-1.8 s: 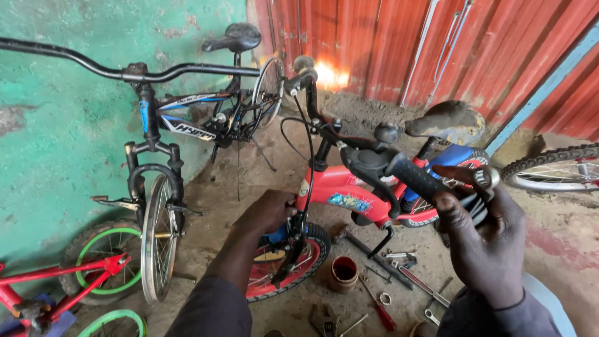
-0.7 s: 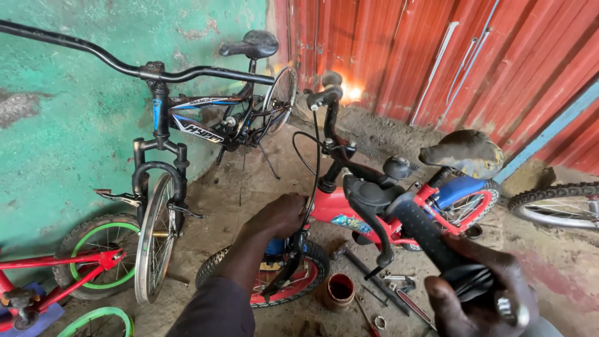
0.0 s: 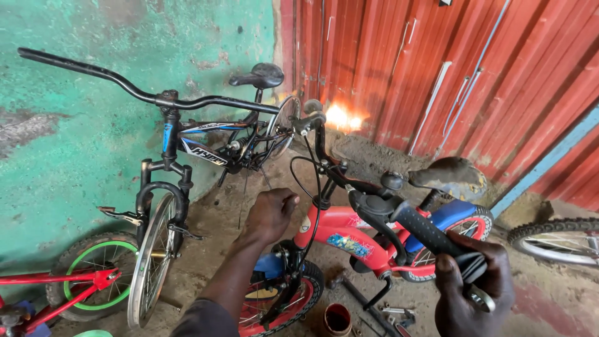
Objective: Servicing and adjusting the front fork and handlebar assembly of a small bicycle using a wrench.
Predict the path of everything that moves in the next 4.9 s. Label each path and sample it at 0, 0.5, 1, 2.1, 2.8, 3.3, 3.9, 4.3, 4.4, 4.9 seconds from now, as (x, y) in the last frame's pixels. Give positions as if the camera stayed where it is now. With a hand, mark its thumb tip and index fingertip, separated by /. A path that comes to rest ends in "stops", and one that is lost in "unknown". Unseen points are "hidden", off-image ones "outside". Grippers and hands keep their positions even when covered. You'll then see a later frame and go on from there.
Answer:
small red child's bicycle: (351, 234) (350, 236) (339, 225) (339, 221) (359, 237) (360, 235) (420, 232) (383, 240) (385, 243) (375, 246)
silver socket wrench: (480, 299) (465, 284) (460, 248) (448, 204) (465, 267) (446, 262) (426, 247) (463, 265) (497, 268) hidden
dark rag: hidden hidden hidden hidden (477, 305) (477, 305) (477, 305) (477, 305) (477, 305) (457, 308)
left hand: (294, 202)/(295, 204) (310, 206)/(315, 221) (287, 251)/(292, 225) (290, 260)/(288, 260) (308, 238)/(299, 232) (320, 217)/(316, 206) (400, 324)/(406, 308) (403, 240)/(380, 223) (397, 231)/(379, 215) (371, 237)/(358, 224)
right hand: (444, 259)/(456, 244) (430, 250)/(442, 231) (425, 219)/(435, 207) (425, 200)/(427, 185) (454, 234)/(452, 230) (435, 231)/(438, 223) (426, 234)/(436, 212) (483, 237)/(470, 220) (502, 251)/(487, 251) (458, 292)/(459, 295)

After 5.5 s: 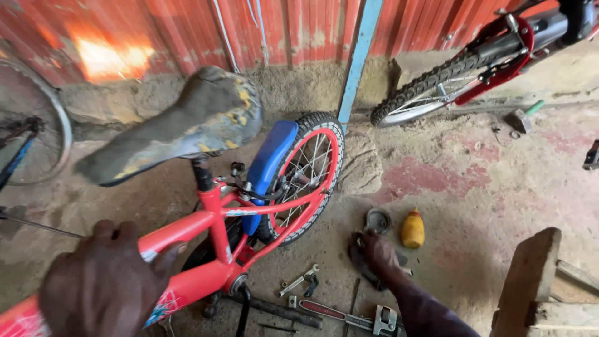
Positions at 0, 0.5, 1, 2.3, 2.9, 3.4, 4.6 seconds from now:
small red child's bicycle: (173, 267) (95, 326) outside (113, 313) (105, 315) (133, 302) (135, 293)
silver socket wrench: hidden hidden hidden hidden (450, 235) (464, 180) (464, 180)
dark rag: (367, 262) (346, 289) stops
left hand: (175, 248)/(122, 254) (164, 257)/(114, 257) outside outside outside outside (64, 306)/(86, 293)
right hand: (360, 246)/(358, 237) (289, 288)/(291, 267) (70, 246)/(34, 219) (117, 204)/(98, 178) (132, 181)/(150, 181) (204, 136)/(191, 142) (51, 234)/(110, 204)

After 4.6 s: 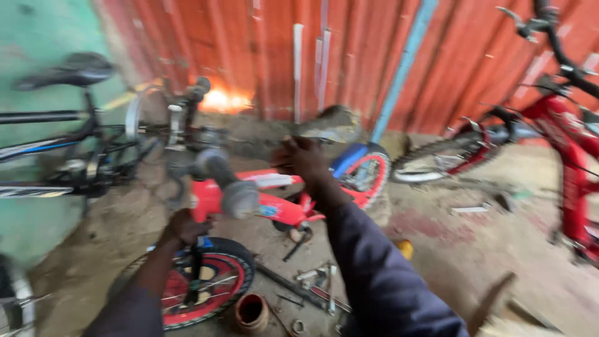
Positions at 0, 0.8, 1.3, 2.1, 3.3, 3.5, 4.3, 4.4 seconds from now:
small red child's bicycle: (267, 197) (233, 207) stops
small open-end spanner: (331, 288) (331, 288) (331, 288) (331, 288) (313, 277) (308, 279) hidden hidden
left hand: (202, 215)/(210, 214) (153, 246)/(165, 247) (177, 269)/(180, 267) (191, 261)/(189, 261) (190, 281)/(181, 281) (178, 286)/(191, 270) (176, 282)/(174, 275) (182, 286)/(185, 280)
right hand: (286, 136)/(286, 140) (244, 203)/(243, 204) (252, 271)/(251, 266) (281, 323)/(284, 326) (327, 293)/(328, 281) (311, 294)/(314, 287) (184, 296)/(177, 297) (189, 301)/(184, 302)

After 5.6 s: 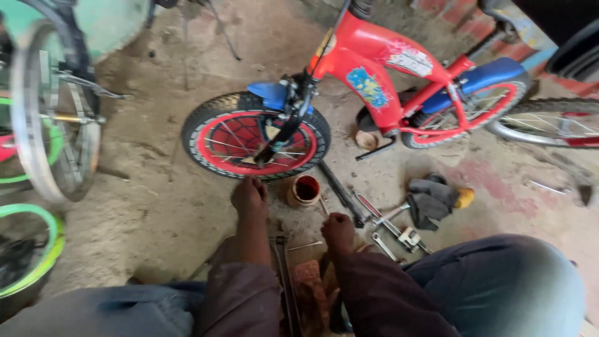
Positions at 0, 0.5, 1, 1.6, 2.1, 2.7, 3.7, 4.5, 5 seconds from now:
small open-end spanner: hidden (325, 138) (326, 150) (349, 139) (365, 132) (341, 109) (334, 105) (317, 140) (340, 125)
orange-handled pliers: hidden hidden hidden hidden hidden hidden (246, 91) (236, 86) (202, 94)
left hand: (248, 176)/(250, 181) (238, 143)/(238, 139) (264, 137)/(270, 139) (243, 122)/(247, 114) (276, 64)/(279, 76) (302, 78)/(304, 88) (253, 95)/(259, 85) (279, 92)/(263, 93) (243, 87)/(216, 89)
right hand: (332, 217)/(328, 216) (336, 123)/(331, 133) (341, 107)/(331, 110) (402, 126)/(395, 126) (370, 104)/(369, 113) (347, 89)/(347, 105) (347, 88)/(340, 101) (307, 163)/(304, 156) (318, 144)/(304, 132)

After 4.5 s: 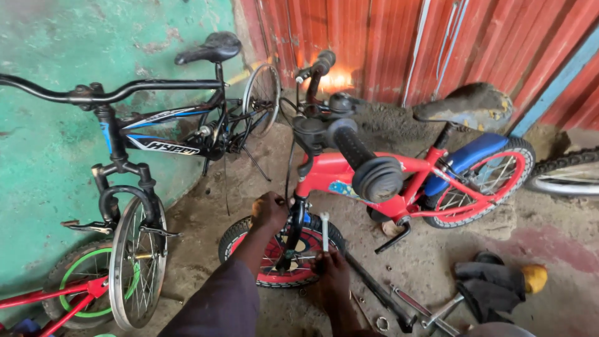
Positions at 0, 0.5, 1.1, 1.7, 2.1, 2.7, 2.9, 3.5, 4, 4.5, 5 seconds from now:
small open-end spanner: (325, 234) (325, 224) (316, 224) (317, 226) (314, 225) (316, 224) stops
orange-handled pliers: (259, 204) (241, 212) (237, 212) (236, 210) (240, 212) (255, 212) stops
left hand: (291, 201)/(280, 204) (269, 200)/(251, 206) (259, 209)/(263, 209) (265, 208)/(256, 202) (266, 199)/(263, 209) (285, 201)/(272, 210) (289, 197)/(264, 207) (288, 198)/(289, 215) (287, 200)/(259, 208) (290, 198)/(264, 208) (288, 208)/(271, 202)
right hand: (328, 253)/(325, 248) (325, 238)/(314, 229) (318, 240)/(312, 230) (318, 245)/(313, 237) (316, 245)/(314, 233) (318, 244)/(317, 228) (314, 246)/(315, 227) (312, 244)/(314, 222) (316, 245)/(315, 226) (318, 241)/(312, 226) (320, 235)/(314, 229)

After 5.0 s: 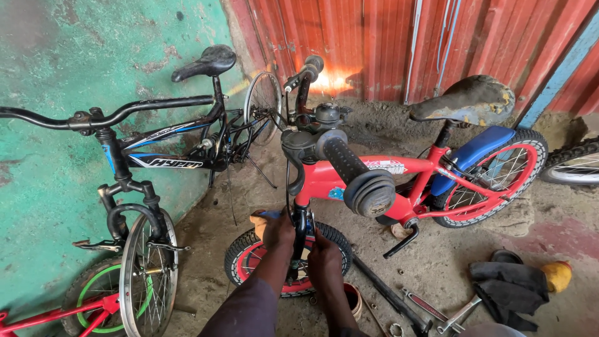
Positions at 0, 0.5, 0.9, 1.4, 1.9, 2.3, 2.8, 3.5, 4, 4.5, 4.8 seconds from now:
small open-end spanner: (314, 227) (314, 229) (319, 230) (333, 233) (336, 223) (338, 223) (338, 245) hidden hidden hidden hidden
orange-handled pliers: (259, 223) (260, 223) (257, 223) (257, 221) (261, 223) (258, 224) (256, 219) (220, 246) (215, 264) (221, 256) (226, 249)
left hand: (289, 214)/(272, 210) (286, 206)/(267, 219) (287, 205)/(274, 219) (283, 203)/(267, 213) (285, 206)/(269, 212) (286, 204)/(266, 213) (285, 201)/(261, 217) (228, 238)/(227, 243) (230, 260)/(217, 270) (235, 259)/(223, 269) (240, 252)/(233, 239)
right hand: (317, 241)/(311, 236) (317, 246)/(312, 232) (324, 241)/(325, 239) (334, 244)/(327, 244) (335, 241)/(327, 233) (335, 239)/(324, 232) (334, 257)/(327, 260) outside (348, 243)/(342, 227) (372, 226)/(373, 225) (361, 226)/(355, 216)

